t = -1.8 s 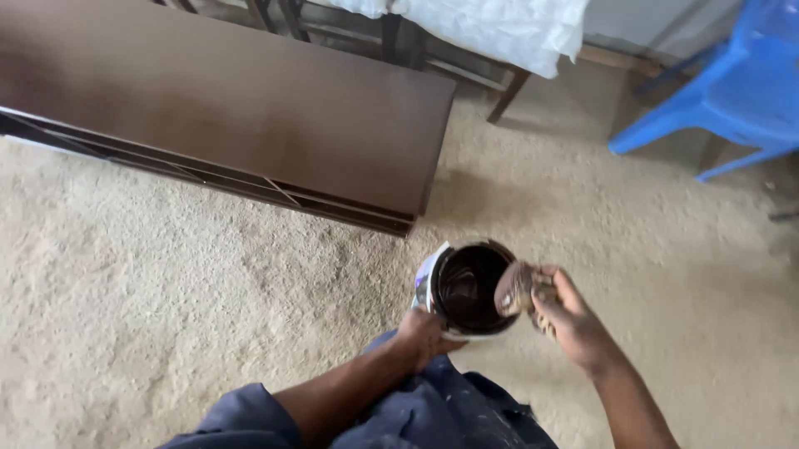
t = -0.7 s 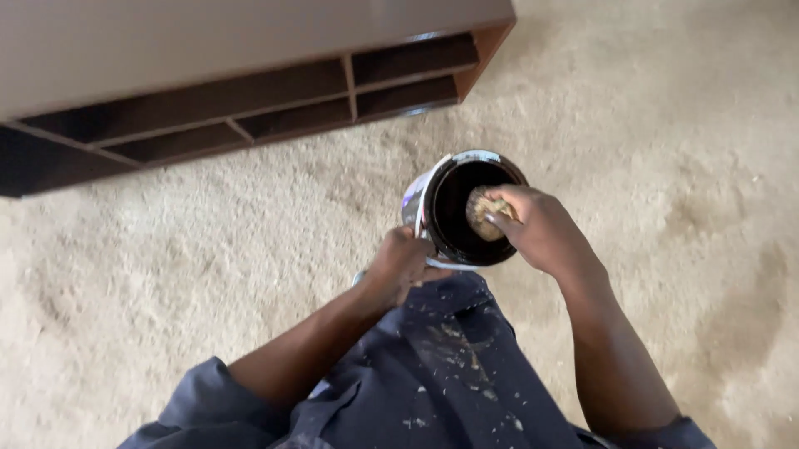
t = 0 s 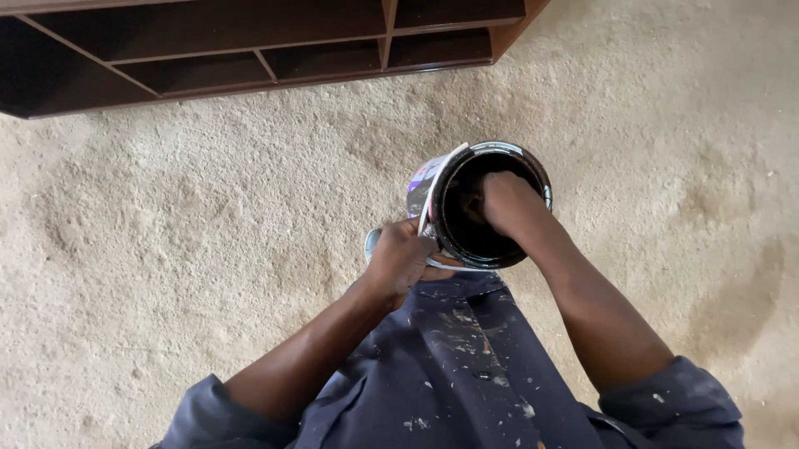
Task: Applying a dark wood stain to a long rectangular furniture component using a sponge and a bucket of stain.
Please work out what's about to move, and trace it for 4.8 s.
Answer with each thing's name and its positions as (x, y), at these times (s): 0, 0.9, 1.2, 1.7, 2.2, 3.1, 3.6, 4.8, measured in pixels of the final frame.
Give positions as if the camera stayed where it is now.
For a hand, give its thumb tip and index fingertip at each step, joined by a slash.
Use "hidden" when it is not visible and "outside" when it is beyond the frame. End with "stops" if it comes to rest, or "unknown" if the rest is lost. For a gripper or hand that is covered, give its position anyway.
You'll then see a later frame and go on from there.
metal stain can with purple label: (481, 205) (484, 188) (480, 179) (479, 173) (472, 162) (499, 90) (493, 48) (444, 58)
stain-soaked sponge: (473, 203) (489, 211) (492, 184) (480, 182) (484, 191) (501, 126) (528, 30) outside
left hand: (434, 247)/(444, 222) (446, 232)/(444, 203) (439, 222)/(436, 193) (437, 213)/(435, 185) (436, 205)/(429, 179) (470, 123)/(470, 113) (474, 83)/(482, 72) (420, 70)/(429, 74)
right hand: (497, 194)/(496, 210) (491, 190)/(479, 188) (492, 185)/(496, 183) (485, 178)/(482, 181) (496, 177)/(483, 170) (501, 105)/(488, 112) (546, 9)/(511, 25) outside

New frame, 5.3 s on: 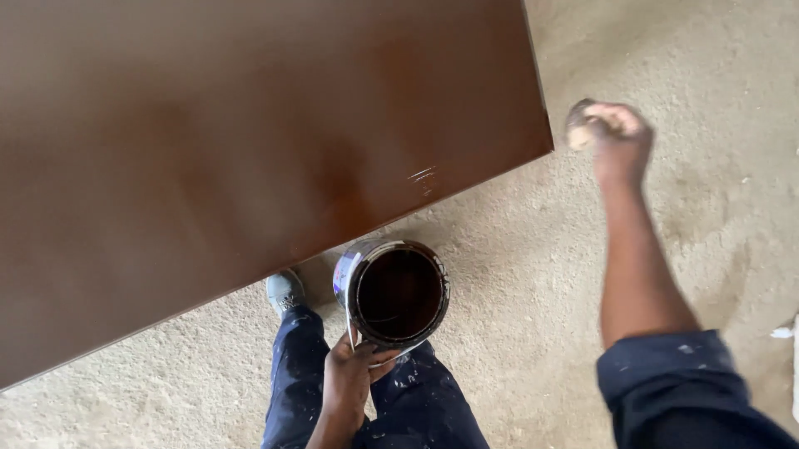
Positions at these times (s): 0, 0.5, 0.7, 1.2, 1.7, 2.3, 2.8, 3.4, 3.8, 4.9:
metal stain can with purple label: (395, 293) (387, 299) (371, 299) (387, 300) (381, 294) (389, 287) (396, 284) (398, 283) (394, 284) (369, 373)
stain-soaked sponge: (583, 125) (270, 263) (398, 203) (340, 235) (575, 118) (448, 152) (310, 202) (581, 68) (242, 205) (382, 340)
left hand: (375, 344)/(374, 325) (362, 357)/(366, 337) (356, 348)/(360, 327) (368, 352)/(377, 335) (364, 336)/(367, 320) (372, 335)/(382, 317) (374, 339)/(376, 328) (377, 327)/(384, 306) (363, 347)/(369, 335) (323, 435)/(342, 394)
right hand: (588, 127)/(585, 114) (275, 272)/(274, 256) (405, 208)/(392, 196) (355, 220)/(350, 214) (576, 110)/(575, 103) (454, 158)/(449, 145) (319, 190)/(317, 185) (584, 60)/(584, 49) (255, 193)/(257, 182) (391, 343)/(389, 336)

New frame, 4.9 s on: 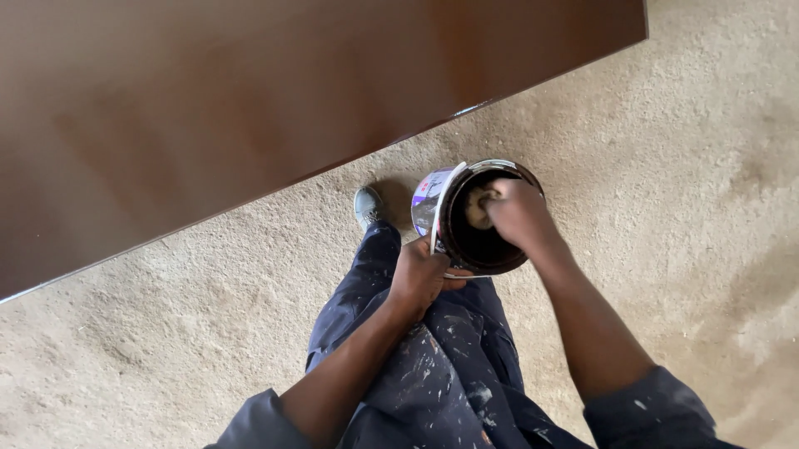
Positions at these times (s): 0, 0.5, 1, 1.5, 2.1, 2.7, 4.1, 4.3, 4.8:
metal stain can with purple label: (479, 217) (490, 206) (518, 193) (498, 45) outside outside outside outside outside
stain-soaked sponge: (482, 207) (495, 225) (521, 215) (653, 55) (519, 7) outside outside (576, 4) outside
left hand: (447, 257)/(455, 237) (459, 253)/(470, 235) (472, 247)/(487, 224) (450, 138)/(452, 110) outside outside outside outside outside
right hand: (491, 206)/(487, 206) (506, 214)/(497, 203) (528, 196)/(511, 190) (674, 27)/(631, 20) (524, 0)/outside (497, 6)/outside outside outside outside

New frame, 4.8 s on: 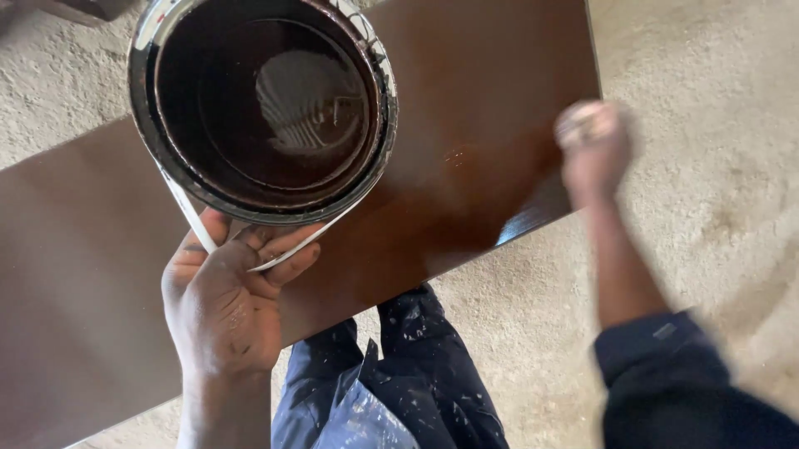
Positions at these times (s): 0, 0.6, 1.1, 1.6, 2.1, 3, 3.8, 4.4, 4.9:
metal stain can with purple label: (263, 102) (271, 96) (270, 93) (272, 99) (270, 120) (302, 206) (242, 323) (307, 390) (306, 388)
stain-soaked sponge: (581, 126) (427, 185) (411, 194) (643, 81) (324, 280) (619, 135) (433, 319) (358, 292) (356, 394)
left hand: (262, 238)/(264, 207) (263, 225)/(263, 219) (265, 233)/(271, 203) (263, 248)/(270, 209) (248, 288)/(261, 248) (283, 321)/(288, 297) (205, 431)/(224, 378) outside/(284, 404) outside/(279, 387)
right hand: (576, 131)/(568, 119) (437, 186)/(429, 178) (426, 182)/(419, 184) (641, 80)/(647, 68) (320, 271)/(314, 261) (634, 133)/(640, 123) (431, 324)/(430, 301) (385, 297)/(385, 298) (347, 378)/(339, 354)

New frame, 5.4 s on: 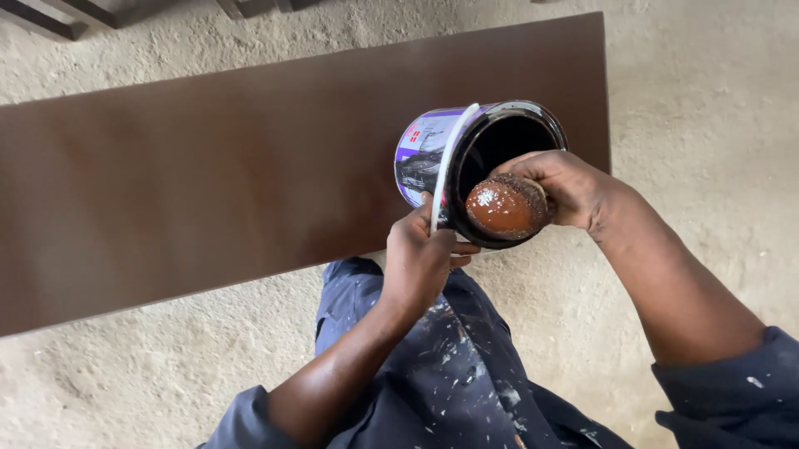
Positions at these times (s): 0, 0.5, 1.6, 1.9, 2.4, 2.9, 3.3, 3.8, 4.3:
metal stain can with purple label: (482, 170) (530, 144) (482, 111) (418, 78) (409, 69) (410, 60) (379, 65) (380, 34) (389, 43)
stain-soaked sponge: (506, 206) (553, 167) (631, 110) (542, 128) (525, 104) (588, 104) (637, 103) (631, 111) (626, 118)
left hand: (445, 234)/(437, 194) (498, 214)/(487, 175) (452, 175)/(460, 159) (397, 147)/(400, 138) (386, 141)/(390, 135) (389, 124)/(391, 124) (363, 142)/(362, 128) (361, 114)/(361, 102) (368, 116)/(365, 105)
right hand: (498, 186)/(481, 178) (552, 145)/(544, 155) (644, 116)/(635, 96) (546, 125)/(550, 123) (523, 114)/(517, 102) (423, 146)/(426, 143) (633, 103)/(638, 93) (378, 169)/(382, 171) (627, 118)/(629, 108)

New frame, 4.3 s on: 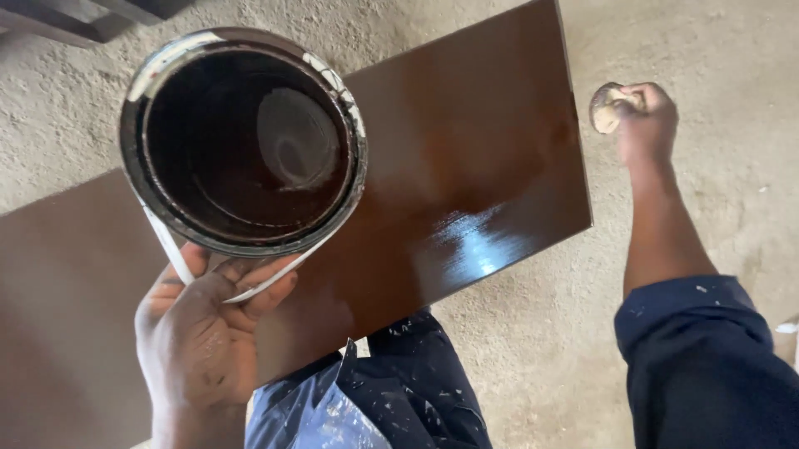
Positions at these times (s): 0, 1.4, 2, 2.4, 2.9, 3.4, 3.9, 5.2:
metal stain can with purple label: (243, 142) (273, 85) (303, 85) (315, 76) (458, 101) (536, 111) (506, 129) (108, 317)
stain-soaked sponge: (611, 109) (409, 170) (465, 125) (506, 91) (563, 58) (583, 238) (550, 155) (237, 129)
left hand: (237, 266)/(229, 248) (268, 208)/(271, 195) (289, 224)/(294, 197) (302, 203)/(312, 197) (432, 202)/(438, 194) (495, 208)/(502, 189) (475, 213)/(479, 202) (116, 422)/(131, 397)
right hand: (612, 107)/(614, 95) (411, 169)/(408, 161) (397, 171)/(391, 168) (504, 91)/(507, 84) (560, 46)/(571, 52) (587, 230)/(588, 235) (566, 148)/(570, 156) (247, 121)/(253, 117)

